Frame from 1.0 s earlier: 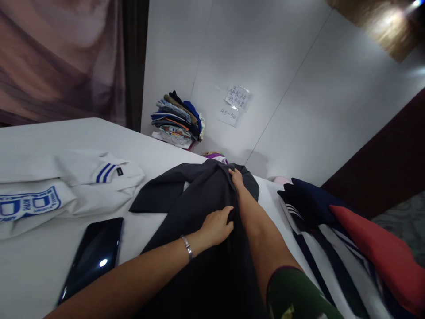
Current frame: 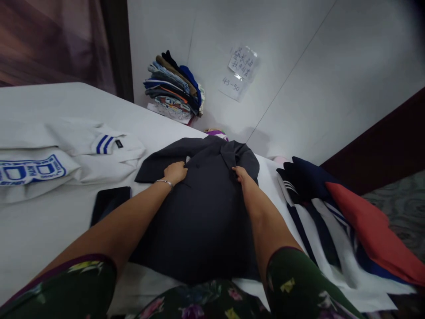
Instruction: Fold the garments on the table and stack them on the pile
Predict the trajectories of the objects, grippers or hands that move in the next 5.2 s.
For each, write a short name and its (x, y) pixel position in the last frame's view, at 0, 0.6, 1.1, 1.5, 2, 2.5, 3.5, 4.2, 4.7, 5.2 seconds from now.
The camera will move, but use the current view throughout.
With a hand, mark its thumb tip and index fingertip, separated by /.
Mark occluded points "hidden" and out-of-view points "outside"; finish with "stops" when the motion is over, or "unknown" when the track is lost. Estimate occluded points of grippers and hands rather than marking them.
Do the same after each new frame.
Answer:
dark grey jacket: (206, 199) (206, 198) (205, 198) (203, 198) (204, 192) (204, 192) (205, 194) (206, 198) (207, 196) (210, 190)
left hand: (188, 167)/(185, 167) (180, 184)/(176, 176) (177, 184)/(173, 177) (175, 184)/(171, 178) (174, 186)/(169, 181) (174, 183)/(168, 180) (152, 115)/(152, 117) (189, 172)/(187, 169) (168, 142)/(166, 147) (152, 118)/(154, 118)
right hand: (230, 165)/(229, 163) (234, 184)/(233, 174) (231, 181)/(234, 175) (230, 165)/(233, 164) unknown

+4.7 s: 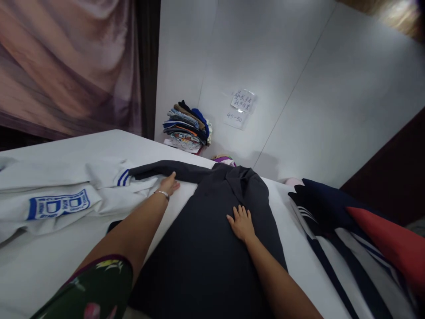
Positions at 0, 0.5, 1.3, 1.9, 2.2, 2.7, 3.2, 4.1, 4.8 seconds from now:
dark grey jacket: (216, 226) (219, 220) (216, 232) (224, 243) (224, 245) (226, 245) (228, 239) (250, 239) (243, 235)
left hand: (179, 172)/(178, 176) (167, 153)/(168, 152) (225, 167)/(228, 160) (219, 220)/(225, 207) (231, 219)/(232, 215) (209, 222)/(208, 216) (185, 231)/(185, 219) (234, 201)/(233, 205) (228, 181)/(228, 180)
right hand: (227, 217)/(232, 208) (227, 216)/(231, 207) (237, 199)/(235, 195) (249, 222)/(247, 206) (240, 230)/(239, 208) (254, 213)/(246, 208) (292, 138)/(289, 143) (310, 201)/(302, 198) (249, 236)/(242, 226)

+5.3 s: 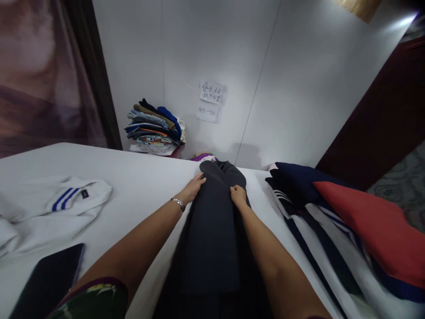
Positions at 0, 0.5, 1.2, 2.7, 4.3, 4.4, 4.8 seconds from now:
dark grey jacket: (215, 227) (217, 227) (218, 223) (204, 247) hidden (170, 235) (161, 247)
left hand: (207, 180)/(205, 175) (213, 196)/(211, 192) unknown
right hand: (230, 190)/(228, 193) (229, 188)/(227, 181) (222, 183)/(222, 179) (230, 272)/(230, 262) unknown

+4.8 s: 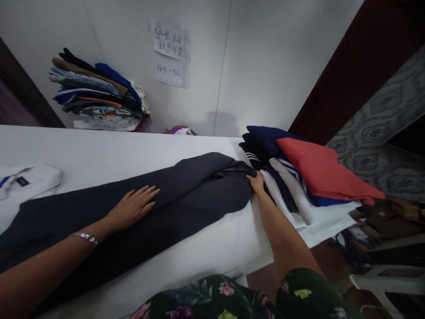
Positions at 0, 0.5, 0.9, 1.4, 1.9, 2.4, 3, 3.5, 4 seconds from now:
dark grey jacket: (136, 215) (136, 218) (137, 215) (134, 208) (136, 207) (139, 206) (143, 205) stops
left hand: (153, 202)/(159, 191) (171, 218)/(173, 213) (192, 204)/(191, 193) (194, 206)/(193, 195) (192, 211)/(192, 198) (191, 209)/(190, 198) (185, 175)/(187, 175) (191, 195)/(190, 196) (190, 197)/(192, 195)
right hand: (248, 174)/(251, 170) (234, 187)/(232, 176) (229, 175)/(225, 173) (218, 166)/(218, 165) (216, 170)/(218, 169) (206, 187)/(209, 175) (205, 187)/(208, 176) (205, 186)/(209, 179) (210, 161)/(212, 153)

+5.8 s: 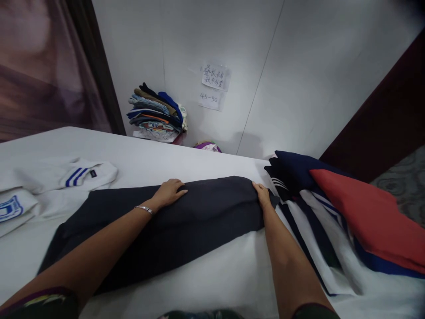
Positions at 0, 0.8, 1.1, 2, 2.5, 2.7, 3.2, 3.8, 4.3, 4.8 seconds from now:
dark grey jacket: (173, 222) (164, 221) (162, 224) (159, 225) (159, 225) (159, 225) (159, 225) (188, 235) (194, 229) (195, 227)
left hand: (186, 189)/(185, 186) (179, 189)/(173, 191) (177, 188)/(172, 183) (194, 201)/(196, 190) (195, 202)/(196, 191) (196, 202)/(197, 191) (193, 201)/(190, 193) (105, 219)/(105, 213) (101, 250)/(86, 249) (100, 225)/(92, 225)
right hand: (254, 183)/(253, 190) (250, 188)/(249, 184) (247, 184)/(246, 181) (226, 188)/(229, 183) (227, 192)/(231, 186) (228, 189)/(230, 185) (206, 202)/(210, 192) (210, 203)/(212, 194) (195, 218)/(194, 206) (197, 216)/(190, 210)

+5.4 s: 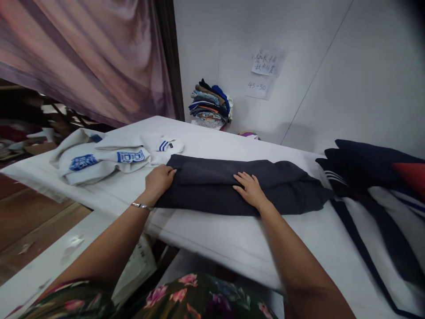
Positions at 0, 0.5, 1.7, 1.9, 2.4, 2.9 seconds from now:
dark grey jacket: (232, 185) (223, 187) (229, 186) (229, 187) (228, 185) (233, 187)
left hand: (175, 171)/(174, 175) (189, 178)/(189, 169) (195, 158)/(199, 158) (192, 176)/(196, 176) (176, 182)/(169, 176) (176, 177)/(171, 173)
right hand: (235, 185)/(233, 176) (237, 187)/(234, 176) (245, 182)/(240, 174) (245, 185)/(239, 179) (236, 188)/(231, 179) (222, 166)/(217, 166)

